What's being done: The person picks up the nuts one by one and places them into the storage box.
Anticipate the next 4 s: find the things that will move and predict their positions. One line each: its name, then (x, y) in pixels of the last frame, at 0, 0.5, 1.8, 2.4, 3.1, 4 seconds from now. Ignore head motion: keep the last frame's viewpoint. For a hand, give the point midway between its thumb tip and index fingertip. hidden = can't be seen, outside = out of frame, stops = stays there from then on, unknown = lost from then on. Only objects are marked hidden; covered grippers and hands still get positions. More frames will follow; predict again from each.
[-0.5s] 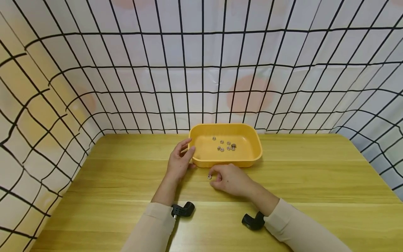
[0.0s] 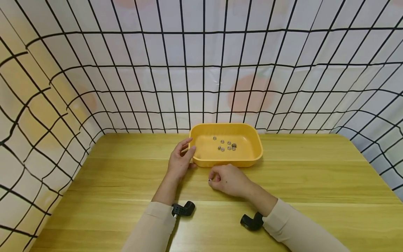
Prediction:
small silver metal nut: (210, 181) (211, 176) (217, 165) (226, 148) (227, 141) (226, 141)
right hand: (212, 182) (213, 178) (219, 168) (229, 150) (229, 142) (228, 142)

